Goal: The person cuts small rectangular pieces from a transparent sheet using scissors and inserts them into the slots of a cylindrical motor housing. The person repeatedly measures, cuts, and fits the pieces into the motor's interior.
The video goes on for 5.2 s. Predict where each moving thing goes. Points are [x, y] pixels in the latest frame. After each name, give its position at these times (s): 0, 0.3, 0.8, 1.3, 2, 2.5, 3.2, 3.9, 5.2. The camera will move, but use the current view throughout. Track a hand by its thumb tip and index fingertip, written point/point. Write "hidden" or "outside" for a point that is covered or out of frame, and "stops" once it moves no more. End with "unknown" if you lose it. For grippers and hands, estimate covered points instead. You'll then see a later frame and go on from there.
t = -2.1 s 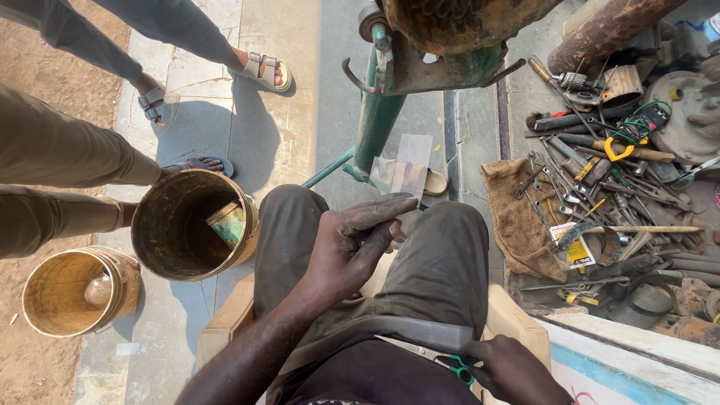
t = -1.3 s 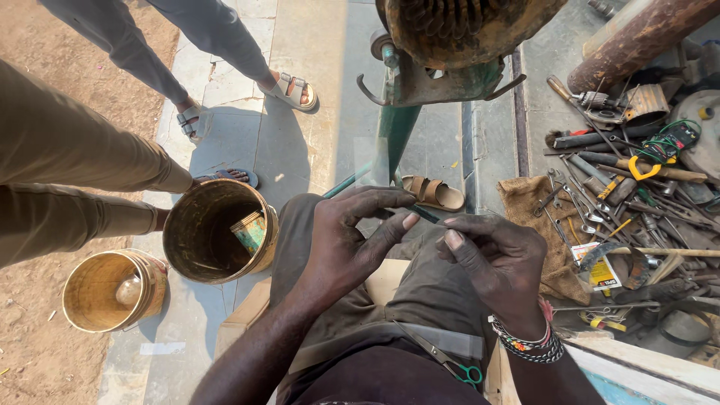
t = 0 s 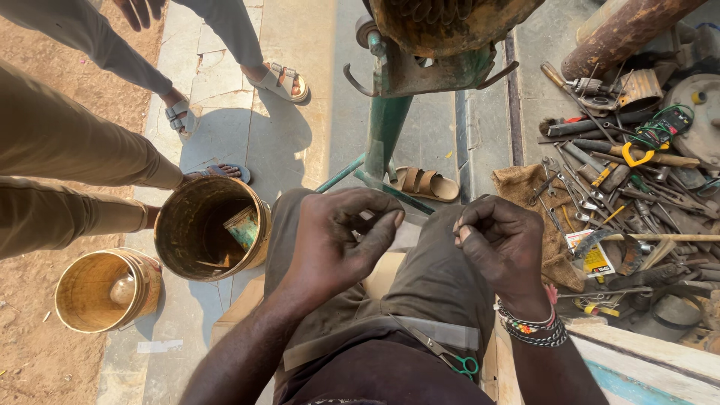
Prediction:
transparent plastic piece: [433, 242] [426, 217] [420, 234] [423, 228] [407, 236] [405, 240] [388, 258] [396, 279] [398, 221]
transparent plastic piece: [362, 178] [353, 178] [377, 168] [389, 176] [374, 168] [362, 168] [358, 168] hidden hidden
left hand: [398, 215]/[402, 210] [414, 217]/[406, 206] [414, 221]/[414, 208] [417, 229]/[421, 213] [406, 230]/[408, 211] [396, 230]/[391, 220] [390, 215]/[393, 187] [399, 230]/[401, 230] [402, 241]/[394, 214]
right hand: [455, 229]/[453, 222] [433, 220]/[443, 211] [431, 220]/[435, 206] [438, 224]/[441, 221] [420, 219]/[423, 215] [443, 230]/[448, 224] [433, 276]/[437, 249] [414, 238]/[416, 232] [392, 246]/[406, 221]

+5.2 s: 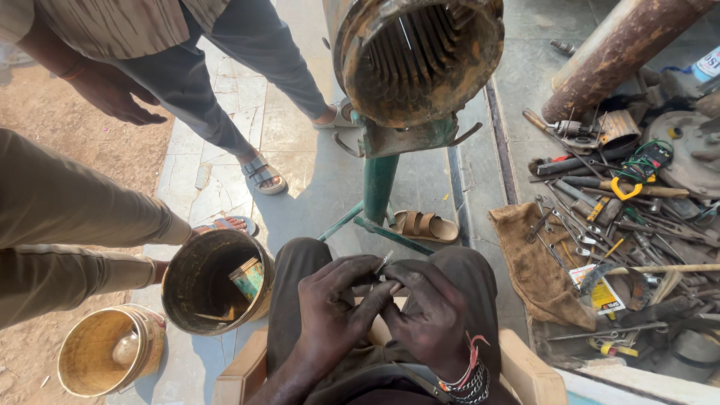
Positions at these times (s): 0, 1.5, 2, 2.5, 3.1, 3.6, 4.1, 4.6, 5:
rusty cylindrical motor housing: [416, 51] [416, 51] [416, 51] [416, 51] [416, 51] [416, 51] [416, 51] [416, 51] outside
transparent plastic piece: [385, 267] hidden [393, 282] [386, 270] [394, 276] [395, 288] [403, 275] [445, 222] [443, 83]
transparent plastic piece: hidden hidden [365, 233] [330, 236] [362, 248] hidden hidden hidden hidden
left hand: [389, 285]/[380, 260] [374, 290]/[374, 284] [386, 279]/[388, 268] [369, 274]/[368, 267] [391, 292]/[391, 277] [375, 289]/[369, 280] [377, 303]/[404, 289] [371, 181]/[347, 132] [367, 83]/[343, 2]
right hand: [382, 291]/[392, 266] [390, 285]/[388, 275] [402, 274]/[408, 268] [411, 275]/[410, 269] [399, 282]/[405, 273] [419, 287]/[426, 278] [405, 279]/[402, 267] [437, 224]/[448, 204] [435, 91]/[453, 70]

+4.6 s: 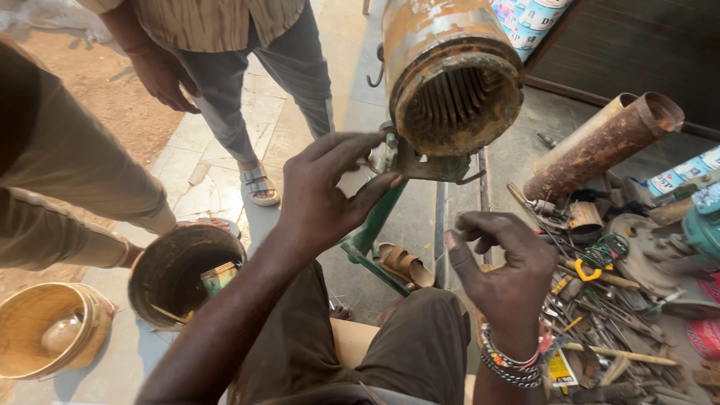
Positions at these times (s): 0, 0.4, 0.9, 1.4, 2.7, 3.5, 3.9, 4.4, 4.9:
rusty cylindrical motor housing: [452, 70] [441, 24] [455, 30] [447, 30] [476, 84] [484, 85] [482, 84] [483, 83] [490, 82]
transparent plastic piece: [459, 231] [470, 110] hidden hidden hidden hidden hidden hidden hidden
left hand: [397, 185]/[383, 138] [403, 100]/[398, 29] [433, 96]/[442, 35] [448, 107]/[440, 46] [435, 106]/[436, 55] [447, 110]/[439, 53] [443, 106]/[439, 53] [447, 106]/[448, 51] [432, 109]/[441, 50]
right hand: [452, 232]/[463, 215] [462, 115]/[481, 99] [466, 121]/[478, 109] [468, 114]/[470, 107] [488, 157]/[498, 151] [481, 170]/[486, 128] [485, 159]/[485, 122] [494, 168]/[485, 122] [485, 167]/[486, 121]

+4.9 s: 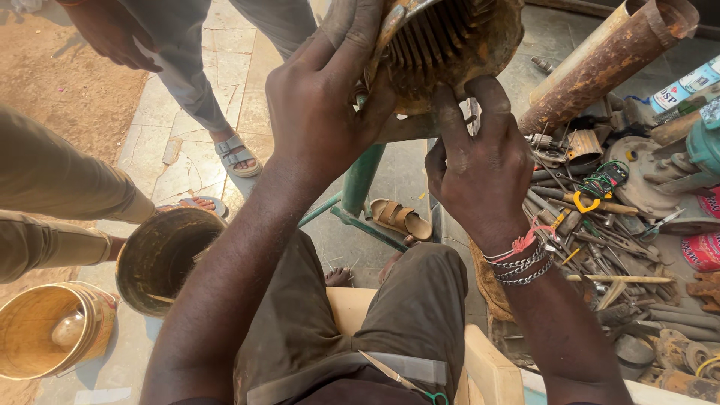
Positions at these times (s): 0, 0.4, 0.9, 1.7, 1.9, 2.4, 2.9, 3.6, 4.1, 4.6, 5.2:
rusty cylindrical motor housing: [441, 43] [442, 42] [443, 45] [428, 39] [429, 38] [430, 29] [429, 40] [415, 9] [424, 26] [418, 41] [436, 41]
left hand: [376, 80]/[371, 2] [378, 75]/[378, 5] [375, 78]/outside [362, 80]/outside [369, 86]/[356, 4] [394, 91]/[371, 22] [368, 97]/[352, 23] [347, 95]/outside [353, 93]/[341, 8] [357, 103]/[343, 36] [367, 96]/[350, 32]
right hand: [445, 145]/[442, 91] [446, 142]/[441, 82] [448, 145]/[443, 82] [429, 164]/[431, 116] [427, 161]/[439, 110] [417, 163]/[448, 104] [396, 173]/[433, 123] [379, 174]/[423, 120] [375, 174]/[423, 128] [383, 177]/[425, 135] [388, 175]/[434, 129]

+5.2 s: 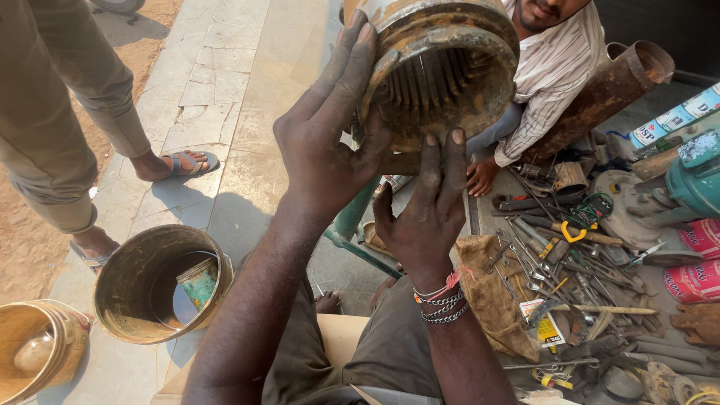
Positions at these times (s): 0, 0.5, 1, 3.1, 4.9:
rusty cylindrical motor housing: [436, 62] [421, 44] [421, 48] [471, 134] [451, 103]
left hand: [375, 107]/[369, 48] [311, 141]/[300, 94] [360, 132]/[308, 56] unknown
right hand: [388, 184]/[433, 139] [457, 142]/[481, 98] [436, 162]/[463, 110] [440, 140]/[507, 74] [445, 122]/[529, 57]

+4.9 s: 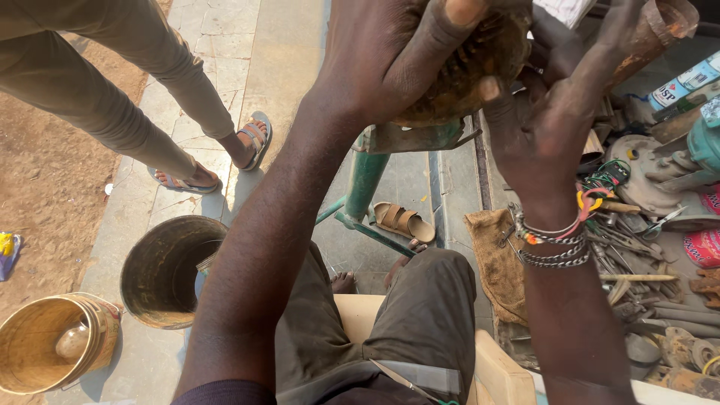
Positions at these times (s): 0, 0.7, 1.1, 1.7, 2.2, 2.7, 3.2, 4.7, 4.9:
rusty cylindrical motor housing: [478, 62] outside [423, 5] [421, 17] [397, 28] [417, 75] [417, 75] hidden hidden
transparent plastic piece: hidden hidden hidden hidden hidden [382, 223] [381, 250] [377, 353] [360, 383]
transparent plastic piece: hidden hidden hidden outside [280, 50] [361, 155] [372, 179] [350, 254] [334, 215]
left hand: [442, 35]/[502, 7] [326, 32]/outside [372, 62]/[366, 14] [348, 36]/outside [351, 81]/[326, 41] [374, 191]/[389, 151] [375, 242]/[380, 206] [358, 272]/[370, 266] [343, 246]/[324, 209]
right hand: [469, 84]/[566, 6] [447, 46]/outside [462, 49]/outside [452, 56]/outside [451, 21]/outside [396, 228]/[397, 201] [404, 257]/[400, 250] [374, 323]/[372, 320] [367, 356]/[367, 352]

